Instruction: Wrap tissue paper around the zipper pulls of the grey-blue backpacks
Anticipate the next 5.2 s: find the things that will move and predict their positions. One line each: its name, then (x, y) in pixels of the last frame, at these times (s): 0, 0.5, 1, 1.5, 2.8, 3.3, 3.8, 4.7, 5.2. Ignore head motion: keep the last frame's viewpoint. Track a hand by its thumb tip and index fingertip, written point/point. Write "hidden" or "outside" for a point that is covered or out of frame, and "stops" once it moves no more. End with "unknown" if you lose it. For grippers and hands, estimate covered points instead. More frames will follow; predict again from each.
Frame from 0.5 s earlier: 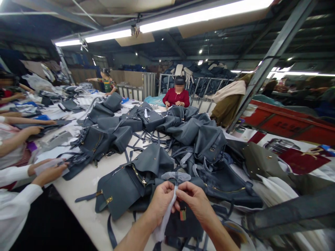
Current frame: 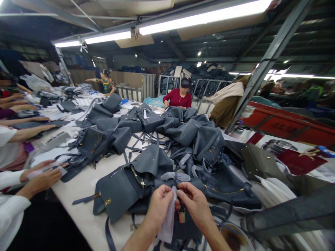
grey-blue backpack: (181, 206) (180, 208) (179, 207) (182, 202) (181, 201) (182, 200) (175, 202) (174, 209) (176, 210)
long white tissue paper strip: (168, 218) (169, 223) (168, 223) (166, 207) (169, 205) (171, 202) (169, 206) (171, 197) (165, 217)
left hand: (177, 191)/(174, 195) (179, 194)/(173, 196) (179, 193)/(175, 198) (175, 187)/(172, 192) (175, 187)/(172, 188) (175, 183)/(173, 184) (174, 186)/(174, 190) (172, 193)/(175, 194) (170, 195)/(172, 196)
right hand: (176, 191)/(177, 192) (177, 193)/(174, 199) (175, 187)/(178, 198) outside outside outside (201, 248)/outside (171, 190)/(175, 199) (170, 193)/(176, 203)

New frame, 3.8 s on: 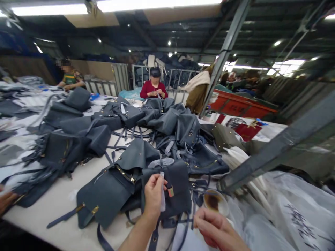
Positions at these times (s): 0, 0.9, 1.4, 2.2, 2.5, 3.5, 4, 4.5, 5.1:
grey-blue backpack: (167, 190) (167, 197) (169, 197) (169, 199) (170, 200) (171, 189) (181, 210) (144, 250) (143, 219)
long white tissue paper strip: (162, 195) (163, 186) (160, 207) (164, 212) (162, 218) (178, 224) (186, 227) (136, 212) (147, 188)
left hand: (164, 176)/(164, 180) (163, 183)/(166, 182) (162, 185)/(163, 185) (164, 195)/(157, 191) (165, 196)/(162, 193) (169, 171)/(167, 166) (162, 237)/(170, 237) (156, 171)/(142, 180) (178, 169)/(163, 170)
right hand: (196, 221)/(197, 233) (162, 180)/(166, 187) (161, 183)/(168, 190) (162, 179)/(159, 180) (163, 187)/(157, 177) unknown

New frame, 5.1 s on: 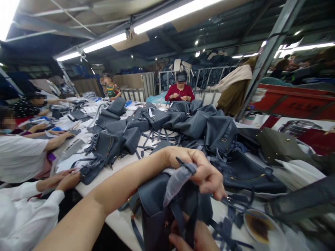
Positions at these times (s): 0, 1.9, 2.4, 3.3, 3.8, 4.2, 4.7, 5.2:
grey-blue backpack: (173, 209) (174, 201) (171, 205) (169, 203) (171, 198) (172, 202) (171, 198) (170, 205)
small white tissue paper piece: hidden hidden hidden hidden hidden (217, 212) (223, 204) (147, 248)
left hand: (210, 170)/(192, 169) (164, 194)/(160, 195) (162, 193)/(160, 196) (160, 194)/(158, 198) (159, 192)/(158, 197) (158, 191)/(158, 197) (158, 193)/(158, 200) (156, 196)/(152, 203)
right hand: (173, 232)/(173, 232) outside (252, 232)/(253, 232) unknown

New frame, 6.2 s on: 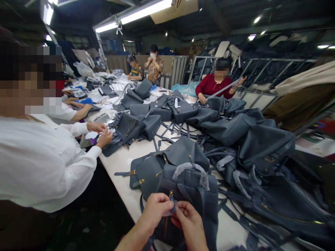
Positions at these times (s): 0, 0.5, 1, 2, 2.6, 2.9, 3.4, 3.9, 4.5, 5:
grey-blue backpack: (187, 209) (189, 208) (190, 203) (190, 201) (190, 198) (189, 196) (188, 196) (186, 193) (186, 198) (181, 197)
small white tissue paper piece: (170, 211) (170, 209) (169, 202) (169, 204) (171, 200) (170, 195) (170, 201) (170, 199) (169, 200) (165, 197)
left hand: (174, 204)/(170, 209) (170, 204)/(168, 208) (167, 204)/(167, 196) (168, 199)/(168, 208) (167, 197)/(166, 202) (168, 198)/(167, 201) (172, 197)/(170, 200) (173, 190)/(167, 197) (172, 195)/(168, 199) (170, 194)/(165, 196)
right hand: (175, 204)/(175, 207) (174, 205)/(174, 207) (172, 205)/(173, 203) (171, 198)/(168, 200) (175, 195)/(170, 197) (174, 193)/(170, 199) (171, 195)/(170, 201) (174, 192)/(168, 201) (170, 194)/(171, 201) (170, 193)/(163, 192)

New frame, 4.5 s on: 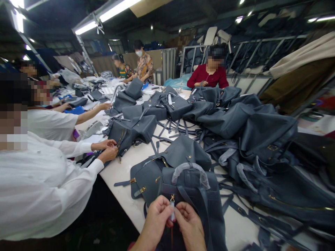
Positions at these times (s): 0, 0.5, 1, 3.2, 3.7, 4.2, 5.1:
grey-blue backpack: (190, 207) (184, 207) (179, 206) (175, 197) (176, 201) (176, 203) (177, 205)
small white tissue paper piece: (172, 212) (167, 209) (162, 207) (159, 198) (157, 206) (156, 204) (159, 207)
left hand: (175, 206)/(171, 210) (172, 205)/(167, 207) (165, 205)/(162, 213) (163, 201)/(161, 204) (158, 207)/(161, 212) (155, 210)/(158, 200) (160, 209)/(157, 203)
right hand: (172, 207)/(175, 212) (172, 207)/(164, 204) (166, 214)/(162, 203) unknown

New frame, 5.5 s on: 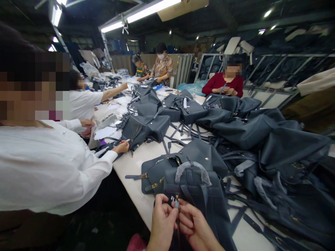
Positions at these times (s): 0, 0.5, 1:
right hand: (180, 206)/(177, 203) (181, 198)/(176, 206) (179, 203)/(175, 209)

